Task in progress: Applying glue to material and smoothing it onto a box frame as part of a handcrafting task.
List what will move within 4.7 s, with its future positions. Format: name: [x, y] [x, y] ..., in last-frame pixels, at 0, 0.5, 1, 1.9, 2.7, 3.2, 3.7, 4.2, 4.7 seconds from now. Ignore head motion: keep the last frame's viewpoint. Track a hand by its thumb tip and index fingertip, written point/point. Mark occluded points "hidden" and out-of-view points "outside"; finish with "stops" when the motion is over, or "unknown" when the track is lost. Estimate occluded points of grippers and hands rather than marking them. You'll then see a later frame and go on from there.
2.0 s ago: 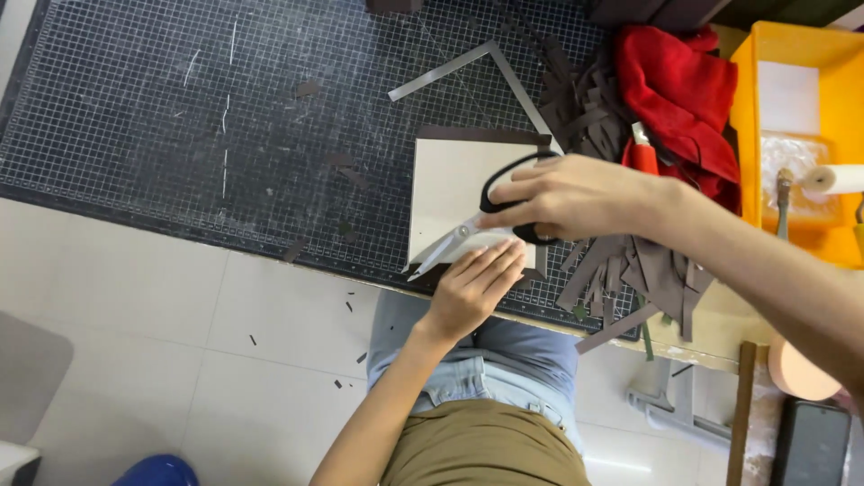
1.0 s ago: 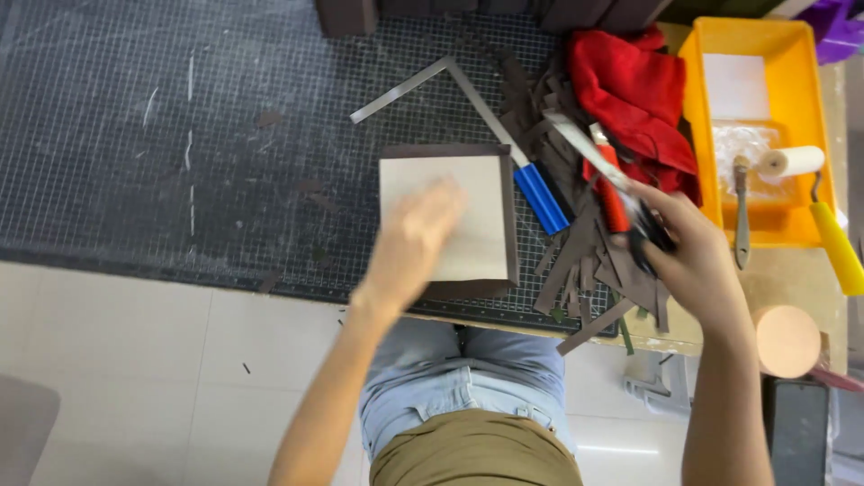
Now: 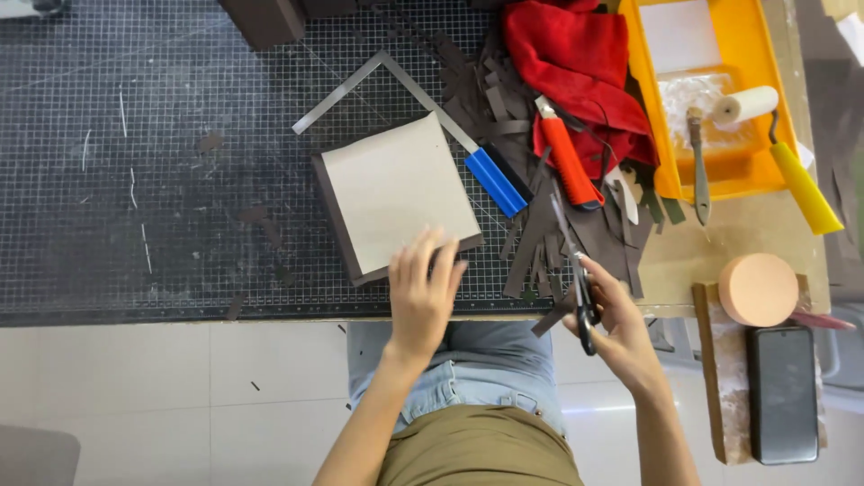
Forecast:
square cardboard box with dark brown covering: [397, 198] [444, 267] [444, 268] [442, 268] [429, 270] [437, 265] [438, 271] [415, 220] [421, 220]
black-handled scissors: [576, 270] [567, 340] [550, 364] [532, 324] [427, 305] [431, 315] [449, 284] [567, 236] [560, 227]
glue brush with olive handle: [698, 167] [698, 167] [698, 167] [698, 167] [698, 167] [698, 167] [698, 167] [698, 167] [733, 142]
left hand: [464, 259]/[457, 242] [487, 335]/[476, 343] [484, 324]/[477, 331] [494, 326]/[481, 321] [487, 333]/[477, 321] [489, 329]/[479, 319] [492, 331]/[477, 325] [481, 246]/[467, 266] [436, 289]/[504, 249]
right hand: [565, 322]/[588, 259] [558, 385]/[572, 336] [557, 385]/[554, 363] [536, 361]/[531, 308] [496, 291]/[447, 297] [470, 300]/[449, 306] [508, 292]/[460, 272] [590, 278]/[572, 235] [732, 160]/[735, 146]

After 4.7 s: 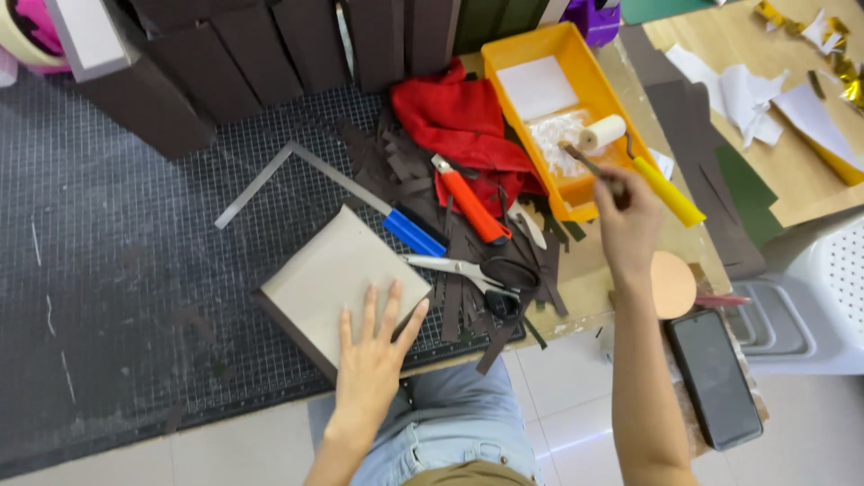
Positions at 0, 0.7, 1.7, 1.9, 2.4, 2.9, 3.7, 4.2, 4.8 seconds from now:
glue brush with olive handle: [594, 170] [591, 129] [449, 335] [450, 311] [481, 259] [469, 286] [421, 401] [434, 344] [457, 293]
left hand: [376, 353]/[427, 301] [411, 303]/[427, 259] [382, 363]/[356, 325] [382, 363]/[356, 325] [380, 365]/[353, 327] [380, 367]/[352, 327] [383, 361]/[353, 329] stops
right hand: [599, 184]/[597, 173] [572, 135]/[572, 135] [412, 323]/[420, 332] [420, 300]/[426, 308] [452, 259]/[455, 263] [437, 275]/[439, 279] [386, 381]/[388, 385] [405, 342]/[406, 348] [420, 300]/[425, 309]

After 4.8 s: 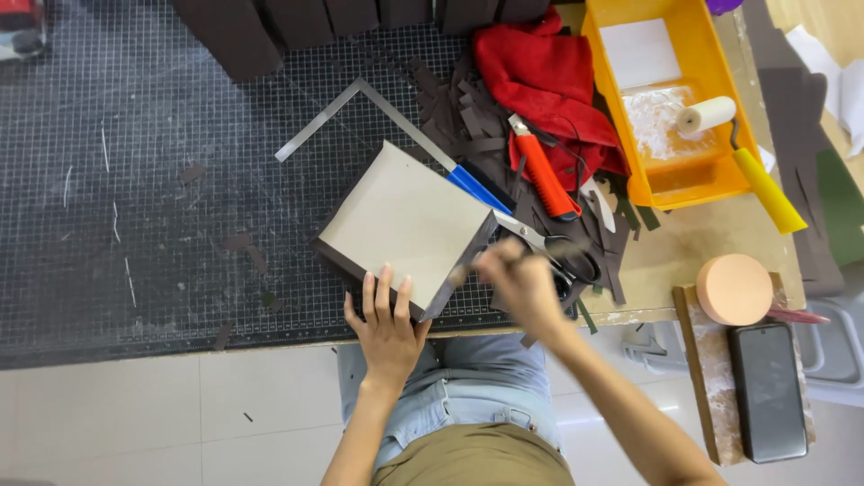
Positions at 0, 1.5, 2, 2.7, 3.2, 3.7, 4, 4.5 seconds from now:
square cardboard box with dark brown covering: [405, 229] [405, 231] [405, 231] [407, 229] [404, 231] [337, 223] [381, 210] [412, 208]
glue brush with olive handle: [520, 261] [551, 234] [534, 263] [507, 298] [673, 96] [685, 92] [698, 100] [569, 260]
left hand: [433, 313]/[408, 280] [435, 316]/[407, 281] [435, 313]/[407, 280] [433, 312]/[409, 279] [363, 186]/[348, 186] [273, 254]/[281, 269] [382, 277]/[387, 284] [441, 335]/[453, 307]
right hand: [478, 262]/[482, 272] [511, 224]/[509, 231] [492, 265]/[488, 281] [460, 299]/[459, 313] [637, 98]/[646, 97] [654, 96]/[649, 117] [675, 102]/[666, 116] [526, 248]/[510, 249]

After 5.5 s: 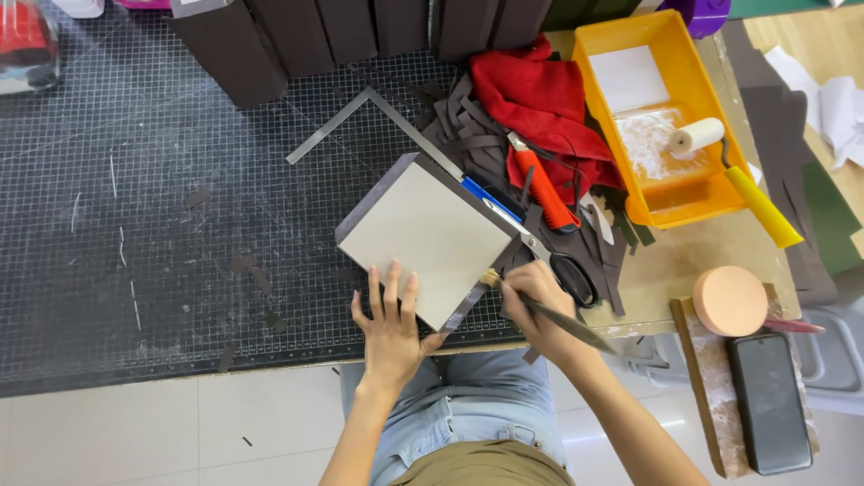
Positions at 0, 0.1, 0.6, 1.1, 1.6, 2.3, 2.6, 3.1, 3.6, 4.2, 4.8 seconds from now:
glue brush with olive handle: [547, 313] [548, 297] [582, 256] [540, 295] [517, 361] [495, 374] [521, 332] [507, 361] [532, 304] [556, 270] [596, 253]
right hand: [504, 284]/[502, 296] [510, 280]/[515, 292] [542, 244]/[542, 252] [493, 281]/[494, 294] [473, 335]/[471, 345] [456, 343]/[458, 349] [488, 315]/[488, 323] [456, 339]/[464, 348] [501, 286]/[503, 297] [513, 258]/[517, 269] [549, 229]/[549, 233]

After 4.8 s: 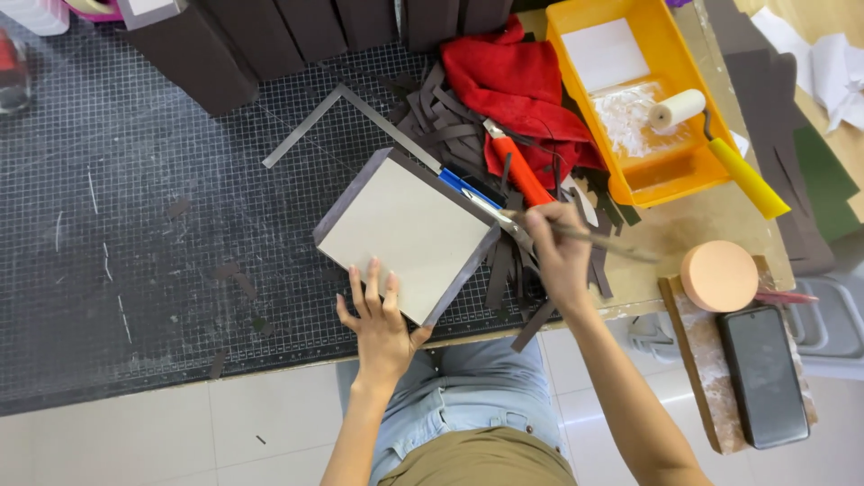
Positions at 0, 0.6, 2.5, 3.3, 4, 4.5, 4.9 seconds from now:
square cardboard box with dark brown covering: [406, 238] [403, 238] [404, 237] [341, 270] stops
glue brush with olive handle: [581, 235] [572, 242] [633, 244] [662, 173] stops
blue plastic squeegee: [471, 192] [471, 192] [471, 192] [456, 202] [457, 192] [447, 257] [451, 243]
left hand: [440, 326]/[395, 277] [438, 323]/[394, 276] [409, 340]/[395, 276] [377, 230]/[359, 200] stops
right hand: [528, 214]/[529, 218] [527, 228]/[521, 240] [579, 231]/[581, 222] [453, 192]/[461, 168] [452, 189]/[469, 166] [441, 248]/[443, 234] [451, 227]/[454, 219]

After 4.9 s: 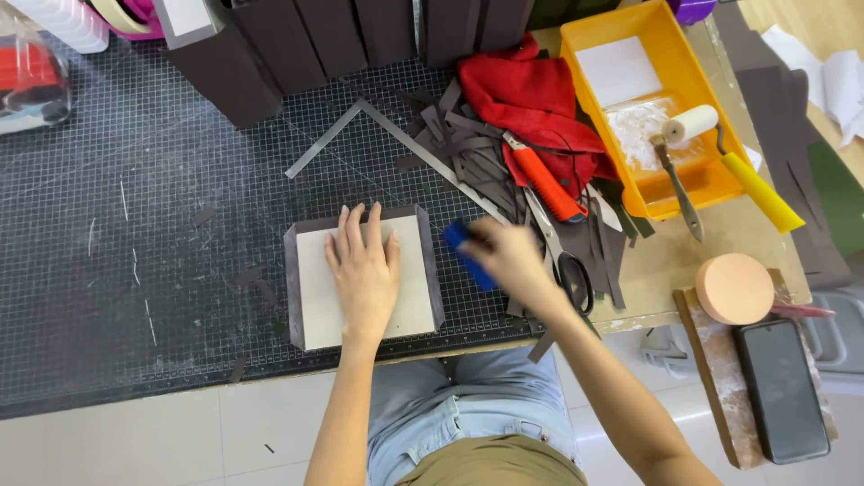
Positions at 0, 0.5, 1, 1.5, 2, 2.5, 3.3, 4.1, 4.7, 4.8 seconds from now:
blue plastic squeegee: [468, 254] [448, 245] [421, 270] [426, 315] [413, 229] [418, 190] [397, 210] [410, 240] [425, 270] [404, 299]
left hand: [394, 236]/[379, 208] [394, 235]/[379, 207] [387, 235]/[380, 209] [388, 234]/[379, 208] [387, 235]/[379, 209] [424, 234]/[375, 208] [415, 243]/[370, 205] [370, 246]/[331, 203] [369, 245]/[337, 204] [370, 244]/[339, 203]
right hand: [468, 238]/[471, 231] [449, 233]/[464, 211] [431, 274]/[419, 235] [430, 316]/[412, 280] [426, 238]/[414, 209] [405, 187]/[400, 169] [408, 213]/[398, 178] [420, 251]/[410, 227] [429, 283]/[422, 249] [414, 307]/[402, 273]

